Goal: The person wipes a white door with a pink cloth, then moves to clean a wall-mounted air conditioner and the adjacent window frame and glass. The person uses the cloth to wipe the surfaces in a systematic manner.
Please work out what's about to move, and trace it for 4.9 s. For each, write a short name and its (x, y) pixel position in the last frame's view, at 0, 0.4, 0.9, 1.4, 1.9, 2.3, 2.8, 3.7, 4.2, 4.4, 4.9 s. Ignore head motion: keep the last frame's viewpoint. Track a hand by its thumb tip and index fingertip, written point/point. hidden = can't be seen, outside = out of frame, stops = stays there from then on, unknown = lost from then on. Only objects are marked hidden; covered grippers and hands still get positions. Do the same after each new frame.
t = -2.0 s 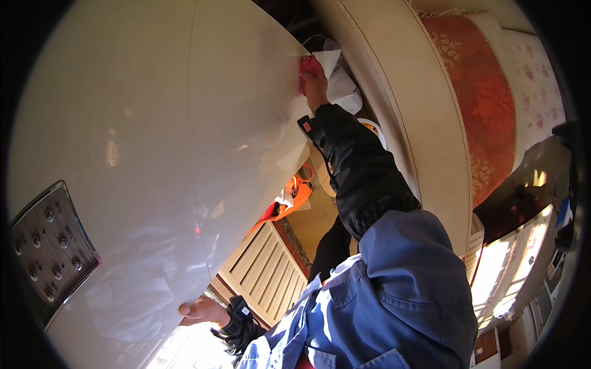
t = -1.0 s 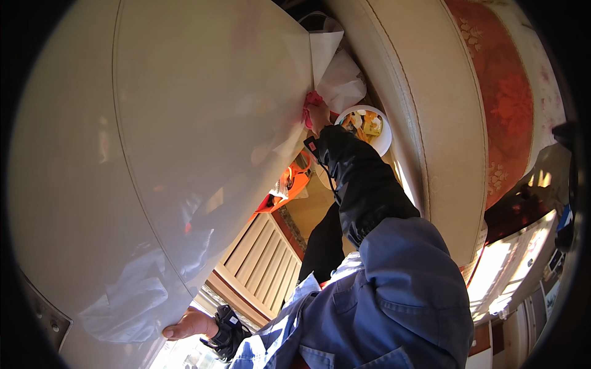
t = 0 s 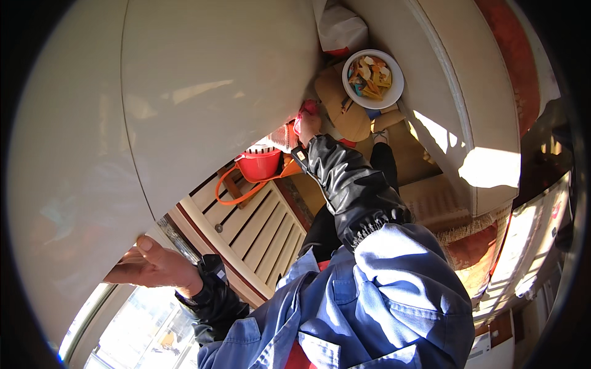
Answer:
pink cloth: (306, 113) (280, 111) (178, 199) (253, 131) (296, 108) (215, 163) (166, 182) hidden hidden hidden hidden
left hand: (138, 234)/(89, 257) (173, 223)/(100, 245) (219, 245)/(185, 234) (236, 259)/(215, 250) (263, 272)/(247, 261) (251, 269)/(234, 262) (214, 231)/(189, 232) (227, 231)/(197, 223) (224, 232)/(197, 224) (224, 233)/(196, 225) (214, 238)/(195, 227)
right hand: (302, 110)/(302, 107) (266, 123)/(279, 100) (183, 200)/(149, 196) (276, 140)/(257, 137) (312, 119)/(306, 109) (227, 162)/(211, 163) (181, 186)/(165, 183) unknown

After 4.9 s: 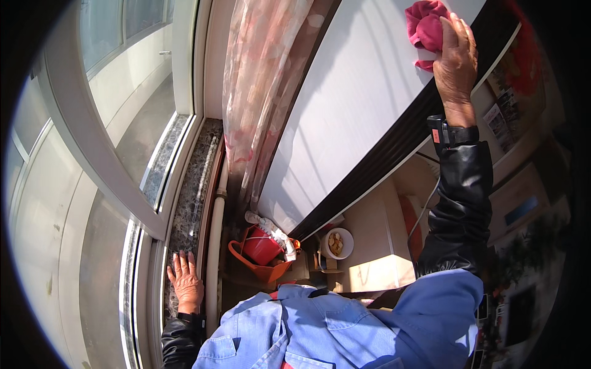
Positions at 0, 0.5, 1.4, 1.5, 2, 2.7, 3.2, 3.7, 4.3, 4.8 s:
pink cloth: (428, 27) (282, 177) (307, 226) (309, 226) (272, 213) (297, 216) (312, 191) (284, 237) (183, 228) (183, 216)
right hand: (430, 40)/(432, 24) (290, 190)/(286, 180) (301, 239)/(299, 232) (302, 236)/(299, 229) (269, 226)/(267, 219) (309, 225)/(301, 216) (319, 201)/(313, 190) (285, 232)/(279, 228) (196, 235)/(184, 229) (193, 223)/(182, 218)

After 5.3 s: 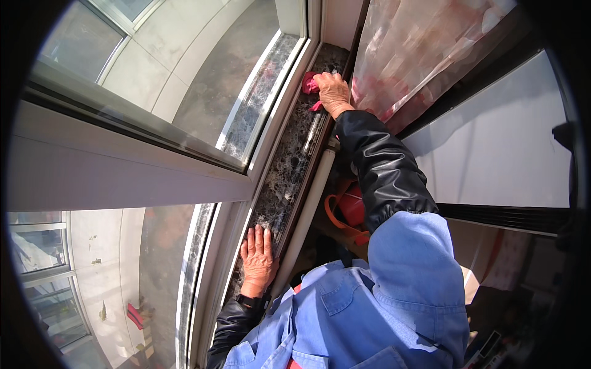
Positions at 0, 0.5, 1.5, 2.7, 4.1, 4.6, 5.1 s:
pink cloth: (312, 85) (324, 66) outside outside hidden hidden hidden
left hand: (277, 257)/(265, 229) (276, 263)/(265, 234) (277, 260)/(267, 230) (279, 249)/(271, 227) (278, 248)/(268, 223) (274, 243)/(267, 219) (278, 239)/(268, 217)
right hand: (321, 84)/(316, 79) (329, 73)/(323, 64) unknown

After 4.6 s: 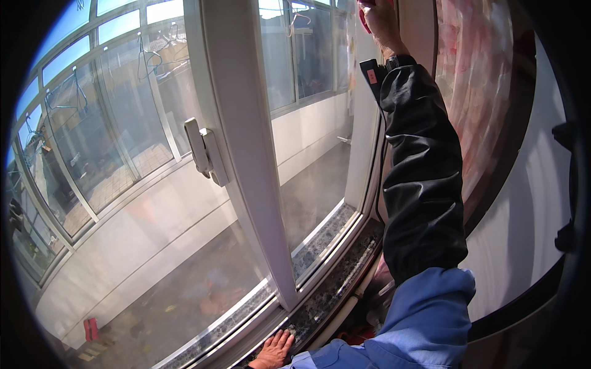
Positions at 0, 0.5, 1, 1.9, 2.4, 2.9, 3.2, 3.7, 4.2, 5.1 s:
pink cloth: (366, 14) (380, 47) outside (299, 217) (326, 110) (331, 106) (332, 135) (356, 151) (367, 173) (322, 226)
left hand: (286, 353)/(290, 332) (290, 352)/(290, 332) (292, 354)/(294, 332) (288, 355)/(292, 333) (287, 358)/(291, 336) (287, 358)/(290, 337) (287, 359)/(290, 338) (287, 361)/(290, 338) (285, 363)/(289, 338) (284, 365)/(288, 341)
right hand: (359, 6)/outside (375, 36)/(379, 31) (275, 1)/outside (295, 217)/(295, 192) (321, 101)/(320, 77) (328, 110)/(330, 100) (324, 153)/(324, 136) (345, 156)/(346, 148) (356, 172)/(357, 167) (319, 226)/(320, 216)

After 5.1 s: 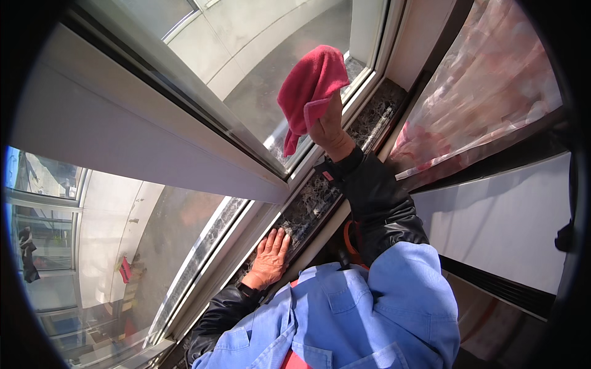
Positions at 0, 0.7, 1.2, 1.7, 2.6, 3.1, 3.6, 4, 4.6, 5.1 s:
pink cloth: (311, 89) (369, 76) (317, 150) (289, 249) (258, 257) (249, 272) (118, 68) hidden hidden hidden
left hand: (286, 265)/(287, 236) (284, 267)/(285, 236) (287, 262)/(288, 232) (258, 254)/(256, 219) (221, 257)/(227, 245) (238, 279)/(243, 254) (260, 273)/(251, 256) (265, 270)/(256, 251) stops
right hand: (305, 88)/(306, 73) (356, 73)/(362, 67) (310, 172)/(306, 161) (304, 223)/(289, 213) (259, 263)/(256, 242) (262, 274)/(242, 262) (151, 85)/(94, 35) unknown

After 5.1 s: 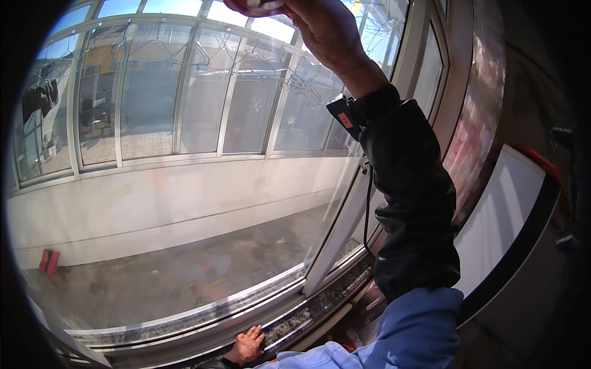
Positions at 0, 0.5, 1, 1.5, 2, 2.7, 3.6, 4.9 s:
pink cloth: (251, 6) (321, 18) (380, 40) (372, 91) (348, 147) (341, 162) (189, 201) hidden
left hand: (261, 353)/(262, 335) (259, 355)/(261, 337) (256, 358)/(261, 338) (255, 357)/(259, 338) (253, 361)/(252, 341) (249, 357)/(248, 335) outside/(210, 348) outside/(193, 349)
right hand: (293, 14)/(290, 3) outside (354, 27)/(349, 10) (364, 89)/(363, 85) (334, 165)/(349, 150) (338, 181)/(344, 167) (254, 149)/(255, 126) unknown

